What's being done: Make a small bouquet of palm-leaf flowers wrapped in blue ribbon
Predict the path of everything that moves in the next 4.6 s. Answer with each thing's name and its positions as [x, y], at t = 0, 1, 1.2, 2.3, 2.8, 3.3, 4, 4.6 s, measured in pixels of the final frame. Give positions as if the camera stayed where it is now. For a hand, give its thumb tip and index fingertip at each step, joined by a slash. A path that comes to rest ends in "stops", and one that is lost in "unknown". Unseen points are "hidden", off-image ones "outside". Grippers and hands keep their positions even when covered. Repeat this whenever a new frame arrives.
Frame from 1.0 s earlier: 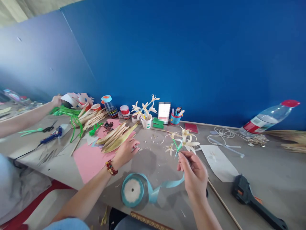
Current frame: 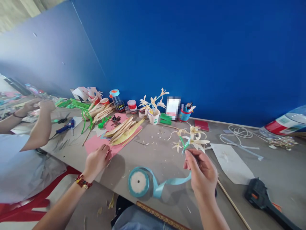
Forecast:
bunch of cream palm-leaf flowers on a wire stem: [189, 140] [189, 139] [190, 139] [188, 140] [184, 140] [179, 141] [176, 140] [175, 142]
light blue satin ribbon trailing from its spool: [168, 182] [168, 181] [168, 182] [169, 181] [167, 181] [164, 185] stops
right hand: [187, 152]/[186, 153] [186, 151]/[185, 151] [186, 151]/[184, 152] [186, 151]/[184, 153] [184, 152]/[182, 153] [178, 154]/[178, 157] [174, 155]/[175, 154] [176, 154]/[174, 156]

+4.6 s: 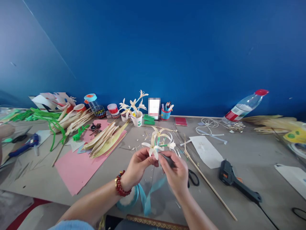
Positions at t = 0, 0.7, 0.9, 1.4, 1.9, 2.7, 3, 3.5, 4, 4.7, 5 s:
bunch of cream palm-leaf flowers on a wire stem: [158, 143] [156, 143] [157, 142] [158, 142] [158, 142] [152, 142] [152, 141] [148, 141] [150, 141] [150, 144] [151, 145]
light blue satin ribbon trailing from its spool: [151, 191] [149, 193] [149, 193] [148, 192] [155, 204] [157, 202] [155, 202] [154, 186] [145, 185] stops
left hand: [157, 157]/[154, 158] [154, 155]/[153, 157] [155, 155]/[154, 156] [156, 158]/[154, 159] [155, 157]/[154, 159] [152, 153]/[150, 158] [151, 151]/[150, 157] [150, 153]/[151, 155] [152, 153]/[152, 154] [149, 154]/[147, 153] [150, 155]/[149, 153]
right hand: [160, 155]/[159, 158] [159, 154]/[158, 156] [159, 153]/[157, 157] [160, 153]/[160, 157] [159, 153]/[160, 156] [157, 154]/[158, 158] [157, 153]/[158, 160] [154, 156]/[153, 159] [153, 157]/[155, 159] [157, 158]/[155, 154] [154, 160]/[153, 156]

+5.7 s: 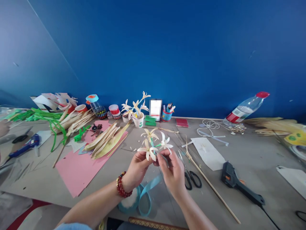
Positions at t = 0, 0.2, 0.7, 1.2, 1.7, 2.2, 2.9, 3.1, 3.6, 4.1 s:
bunch of cream palm-leaf flowers on a wire stem: [153, 145] [153, 143] [151, 146] [150, 148] [147, 148] [150, 145] [146, 147] stops
right hand: [159, 156]/[159, 158] [159, 156]/[159, 158] [159, 157]/[159, 158] [161, 157]/[157, 157] [157, 157]/[158, 159] [158, 159]/[156, 161] [156, 159]/[154, 162] [156, 157]/[155, 163] [159, 162]/[157, 166] [157, 162]/[156, 167]

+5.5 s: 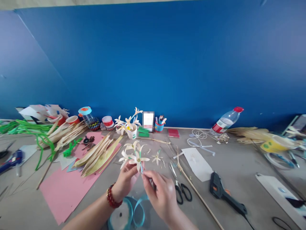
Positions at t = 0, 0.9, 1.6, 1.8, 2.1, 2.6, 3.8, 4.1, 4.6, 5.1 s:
bunch of cream palm-leaf flowers on a wire stem: [135, 156] [130, 154] [146, 150] [146, 149] [145, 148] [144, 148] [143, 144] [143, 144] [144, 144] [145, 146]
light blue satin ribbon trailing from its spool: [141, 200] [137, 185] [151, 182] [150, 180] [150, 178] [149, 178] [146, 175] [147, 176] [150, 175] [147, 174]
single cream palm-leaf flower: [157, 158] [157, 158] [165, 150] [164, 148] [164, 146] [161, 149] [164, 147] [163, 146] [161, 147] [160, 144]
left hand: [141, 166]/[141, 167] [138, 166]/[138, 165] [151, 160]/[151, 160] [151, 159]/[152, 158] [149, 159]/[151, 158] [149, 158]/[150, 158] [149, 156]/[151, 160] [150, 156]/[152, 161] [151, 156]/[151, 160] [151, 158]/[149, 161]
right hand: [147, 178]/[144, 177] [161, 152]/[159, 155] [158, 158]/[157, 160] [157, 157]/[157, 160] [156, 154]/[155, 158] [154, 157]/[156, 159] [154, 156]/[154, 160] [155, 157]/[154, 159] [154, 157]/[156, 162] [154, 157]/[157, 160]

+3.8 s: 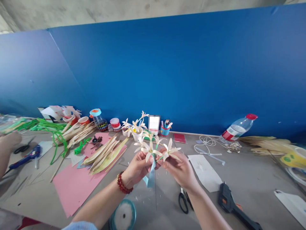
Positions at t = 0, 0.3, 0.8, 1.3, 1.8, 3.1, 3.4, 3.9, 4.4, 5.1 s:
light blue satin ribbon trailing from its spool: [150, 178] [152, 179] [154, 178] [151, 177] [152, 177] [151, 176] [152, 175] [152, 179] [159, 177] [157, 187]
single cream palm-leaf flower: [169, 151] [168, 150] [166, 152] [165, 148] [164, 148] [166, 147] [165, 147] [163, 145] [164, 146] [166, 146]
left hand: [154, 159]/[156, 163] [155, 159]/[156, 164] [156, 159]/[156, 163] [156, 161]/[153, 164] [156, 163]/[155, 165] [157, 161]/[154, 162] [157, 161]/[155, 159] [156, 157]/[154, 157] [156, 156]/[154, 156] [158, 157]/[156, 157]
right hand: [159, 160]/[159, 164] [160, 161]/[159, 163] [159, 160]/[160, 166] [159, 161]/[162, 163] [159, 163]/[162, 161] [156, 170]/[161, 169] [158, 166]/[161, 164] [164, 163]/[163, 159] [166, 160]/[166, 160] [166, 161]/[163, 162]

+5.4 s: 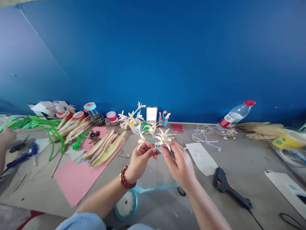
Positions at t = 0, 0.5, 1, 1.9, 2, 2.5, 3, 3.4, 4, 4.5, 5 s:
light blue satin ribbon trailing from its spool: [158, 188] [158, 184] [157, 185] [156, 184] [157, 186] [158, 180] [156, 176] [155, 177] [152, 171] stops
left hand: [157, 149]/[154, 149] [157, 149]/[154, 150] [156, 150]/[154, 148] [157, 151]/[154, 151] [157, 151]/[153, 151] [157, 152]/[155, 152] [156, 150]/[154, 152] [155, 150]/[153, 150] [156, 150]/[154, 151] [157, 151]/[157, 153] [158, 153]/[158, 155]
right hand: [165, 149]/[164, 153] [164, 150]/[162, 155] [164, 151]/[162, 154] [163, 150]/[161, 156] [162, 150]/[161, 156] [161, 151]/[162, 155] [162, 149]/[161, 155] [160, 151]/[161, 154] [160, 150]/[160, 153] [161, 151]/[159, 155] [160, 153]/[160, 149]

